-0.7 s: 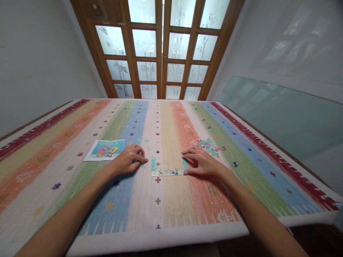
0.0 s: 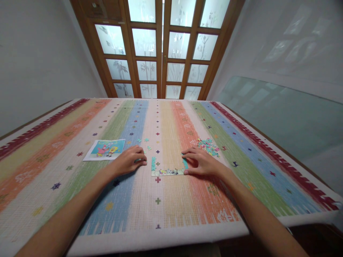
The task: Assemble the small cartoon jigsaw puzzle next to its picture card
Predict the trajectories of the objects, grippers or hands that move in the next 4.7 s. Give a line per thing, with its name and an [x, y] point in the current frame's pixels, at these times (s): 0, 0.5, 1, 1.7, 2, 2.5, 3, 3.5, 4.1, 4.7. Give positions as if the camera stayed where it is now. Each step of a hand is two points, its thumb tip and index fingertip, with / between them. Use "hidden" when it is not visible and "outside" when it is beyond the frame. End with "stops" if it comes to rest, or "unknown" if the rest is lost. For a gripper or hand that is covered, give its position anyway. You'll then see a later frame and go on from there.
small turquoise puzzle piece: [146, 161] [150, 154] [152, 153] [153, 153] [154, 155] [153, 155] [153, 155] hidden hidden hidden
left hand: [146, 162]/[145, 164] [149, 156]/[152, 157] [151, 155]/[152, 155] [152, 155]/[154, 155] [152, 156]/[156, 158] [151, 158]/[156, 159] [149, 159]/[155, 159] [155, 174]/[154, 161] stops

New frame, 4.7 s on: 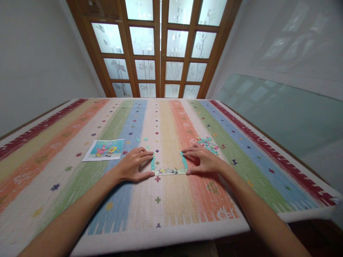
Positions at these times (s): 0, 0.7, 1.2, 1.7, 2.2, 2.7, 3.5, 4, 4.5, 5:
small turquoise puzzle piece: hidden hidden hidden hidden hidden hidden [136, 163] [137, 164] [142, 164] [153, 152]
left hand: [153, 174]/[155, 160] [153, 173]/[155, 161] [153, 172]/[157, 159] [139, 150]/[143, 146] [133, 149]/[141, 146] [127, 149]/[135, 145] [133, 165]/[132, 164] [132, 167]/[133, 165] [141, 165]/[141, 165] [152, 155]/[151, 154]
right hand: [187, 175]/[181, 158] [186, 175]/[182, 158] [186, 174]/[180, 157] [185, 161]/[181, 150] [185, 157]/[181, 152] [185, 157]/[181, 155] [185, 157]/[182, 156] [187, 155]/[182, 155] [178, 157]/[174, 158] [153, 154]/[152, 154]

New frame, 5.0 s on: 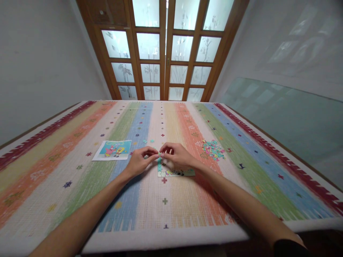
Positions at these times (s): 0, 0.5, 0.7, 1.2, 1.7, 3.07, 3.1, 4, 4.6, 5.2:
left hand: [159, 156]/[158, 156] [136, 145]/[140, 147] [135, 146]/[138, 148] [132, 156]/[137, 156] [131, 158]/[136, 158] [141, 163]/[143, 163] [142, 163]/[143, 164] [151, 161]/[150, 160] [139, 150]/[143, 148] [144, 151]/[147, 148]
right hand: [159, 155]/[159, 155] [164, 155]/[162, 156] [164, 155]/[162, 157] [163, 156]/[158, 157] [167, 156]/[160, 157] [165, 158]/[157, 156] [165, 158]/[157, 156] [169, 150]/[162, 151] [168, 151]/[163, 153] [158, 157]/[154, 154]

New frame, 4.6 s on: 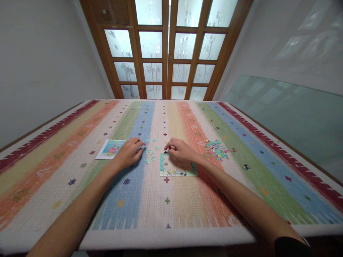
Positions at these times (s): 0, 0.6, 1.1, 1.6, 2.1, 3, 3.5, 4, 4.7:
small turquoise puzzle piece: [157, 148] [157, 148] [157, 148] [157, 148] [157, 148] [162, 154] [162, 154] hidden hidden
left hand: [141, 149]/[145, 147] [146, 150]/[149, 146] [148, 151]/[151, 148] [152, 154]/[154, 146] [156, 158]/[158, 148] [162, 172]/[164, 155] [163, 174]/[164, 155] [163, 176]/[165, 160] [162, 176]/[165, 159]
right hand: [170, 150]/[165, 152] [160, 156]/[156, 153] [160, 155]/[157, 153] [161, 157]/[156, 148] [162, 155]/[159, 153] [168, 150]/[166, 149] [171, 150]/[170, 149] [169, 153]/[168, 154] [170, 151]/[167, 153]

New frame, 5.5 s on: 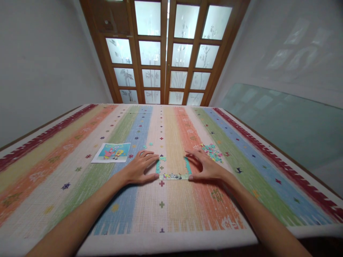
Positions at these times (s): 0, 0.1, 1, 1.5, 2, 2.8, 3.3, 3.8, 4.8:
small turquoise puzzle piece: [151, 144] [151, 144] [151, 144] [151, 144] [151, 143] [162, 154] [169, 158] stops
left hand: [158, 177]/[161, 160] [157, 176]/[160, 159] [142, 155]/[145, 148] [143, 154]/[145, 149] [149, 145]/[151, 143] [161, 153]/[161, 154] [166, 157]/[168, 159] [163, 155]/[166, 156] [164, 170]/[166, 167]
right hand: [190, 179]/[185, 153] [191, 180]/[184, 155] [190, 180]/[182, 157] [189, 181]/[181, 158] [189, 180]/[181, 158] [188, 181]/[182, 159] [188, 181]/[181, 160] [188, 180]/[181, 160] [170, 178]/[168, 166]

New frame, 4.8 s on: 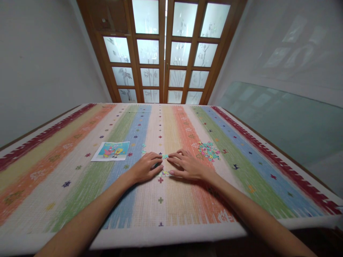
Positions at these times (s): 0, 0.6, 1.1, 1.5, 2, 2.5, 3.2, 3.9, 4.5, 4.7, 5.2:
left hand: [163, 167]/[165, 165] [163, 167]/[165, 165] [162, 167]/[165, 165] [167, 169]/[164, 168] [161, 163]/[164, 160] [138, 157]/[144, 156] [140, 154]/[142, 153] [141, 154]/[141, 152] [142, 154]/[142, 152] [142, 153]/[141, 153] [147, 152]/[150, 150]
right hand: [169, 175]/[166, 163] [168, 172]/[166, 163] [168, 170]/[165, 163] [167, 169]/[166, 164] [170, 164]/[168, 162] [178, 154]/[178, 154] [184, 150]/[181, 148] [183, 152]/[180, 152] [182, 153]/[179, 154] [182, 154]/[179, 154] [177, 158]/[175, 158]

